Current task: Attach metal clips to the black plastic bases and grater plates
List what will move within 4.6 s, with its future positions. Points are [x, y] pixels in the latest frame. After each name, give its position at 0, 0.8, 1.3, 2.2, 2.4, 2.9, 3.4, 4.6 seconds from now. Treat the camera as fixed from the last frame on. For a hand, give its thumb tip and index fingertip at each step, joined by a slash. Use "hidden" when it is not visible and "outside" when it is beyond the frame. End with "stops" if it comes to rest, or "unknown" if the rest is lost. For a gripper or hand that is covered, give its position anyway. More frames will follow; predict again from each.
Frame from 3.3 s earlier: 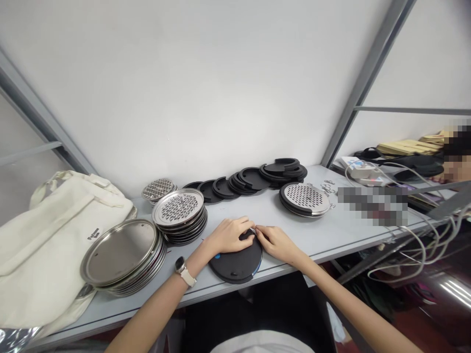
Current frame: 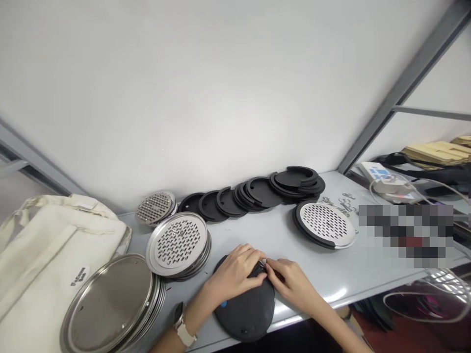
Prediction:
round black plastic base with blue sticker: [244, 299] [244, 300] [246, 292] [247, 289] stops
left hand: [263, 275]/[266, 265] [262, 275]/[261, 265] [265, 271]/[264, 261] [264, 265]/[265, 258] stops

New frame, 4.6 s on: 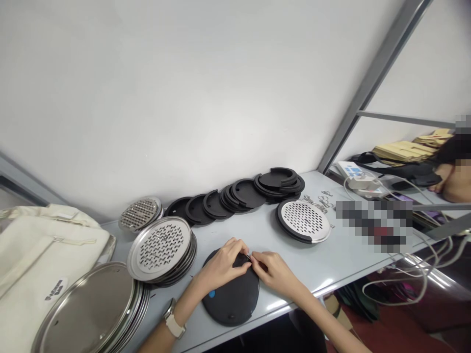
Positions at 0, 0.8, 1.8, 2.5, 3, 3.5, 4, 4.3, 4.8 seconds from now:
left hand: [247, 263]/[247, 257] [246, 264]/[245, 256] [248, 265]/[247, 256] [246, 265]/[246, 257] [244, 266]/[238, 267] stops
right hand: [252, 259]/[260, 272] [251, 258]/[257, 268] [252, 257]/[253, 266] [252, 258]/[254, 267] [252, 257]/[255, 267] [251, 256]/[254, 266] [250, 255]/[257, 266] [251, 253]/[254, 260] [248, 252]/[251, 261]

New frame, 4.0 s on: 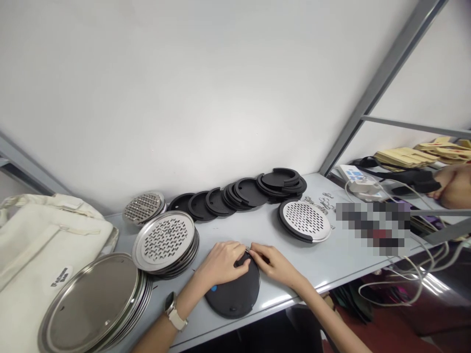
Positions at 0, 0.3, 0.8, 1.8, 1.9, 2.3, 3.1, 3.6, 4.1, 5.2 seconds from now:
round black plastic base with blue sticker: [232, 282] [232, 282] [232, 282] [232, 283] [232, 283] [232, 282] [232, 282] [232, 282] [231, 280] [234, 273]
right hand: [252, 251]/[258, 262] [253, 249]/[255, 256] [250, 248]/[252, 257] [249, 247]/[254, 259] [248, 247]/[251, 259] [249, 249]/[250, 259] [250, 250]/[251, 261] [250, 251]/[255, 262] [252, 249]/[257, 259] [247, 239]/[256, 249]

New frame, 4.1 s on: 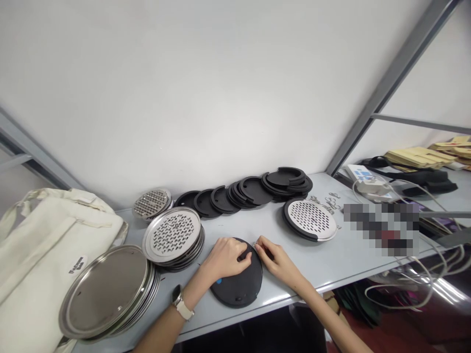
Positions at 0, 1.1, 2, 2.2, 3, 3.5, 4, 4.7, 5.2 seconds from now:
left hand: [249, 254]/[242, 257] [250, 248]/[245, 250] [251, 247]/[243, 253] [251, 247]/[242, 252] [251, 247]/[243, 253] [251, 248]/[242, 253] [251, 248]/[243, 253] [248, 244]/[241, 250] [247, 246]/[241, 250]
right hand: [257, 246]/[262, 256] [252, 236]/[261, 246] [251, 235]/[259, 246] [251, 236]/[259, 247] [252, 238]/[257, 248] [253, 239]/[258, 249] [253, 238]/[256, 249] [255, 239]/[267, 248] [254, 238]/[262, 246]

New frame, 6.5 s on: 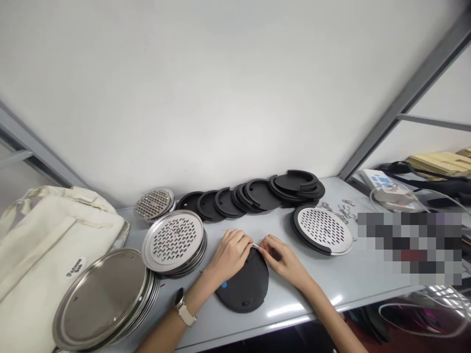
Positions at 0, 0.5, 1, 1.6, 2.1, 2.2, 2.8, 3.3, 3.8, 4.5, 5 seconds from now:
small metal clip: [255, 246] [256, 248] [258, 250] [258, 251] [258, 256] [258, 255] [259, 256] [261, 257] [262, 257] [261, 254] [259, 249]
left hand: [250, 244]/[252, 247] [249, 247]/[255, 249] [251, 250]/[255, 253] [256, 257]/[253, 258] [256, 256]/[253, 257] [256, 256]/[254, 257] [257, 256]/[255, 258] [258, 256]/[257, 258] [258, 259]/[262, 254] [258, 258]/[262, 256] [255, 260]/[251, 259]
right hand: [261, 248]/[264, 256] [259, 251]/[268, 262] [259, 254]/[271, 264] [260, 253]/[270, 263] [260, 254]/[269, 264] [259, 255]/[268, 265] [261, 255]/[266, 265] [262, 256]/[265, 267] [263, 257]/[272, 270] [263, 257]/[267, 265] [262, 251]/[265, 262]

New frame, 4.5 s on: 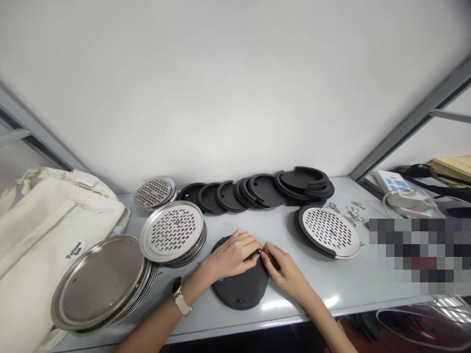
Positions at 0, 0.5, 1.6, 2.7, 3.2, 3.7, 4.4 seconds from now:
round black plastic base with blue sticker: [240, 276] [240, 276] [235, 264] [237, 277] stops
left hand: [258, 254]/[261, 253] [255, 256]/[251, 255] [248, 246]/[253, 247] [254, 256]/[252, 251] [255, 256]/[252, 251] [253, 247]/[253, 248] [252, 247]/[255, 252]

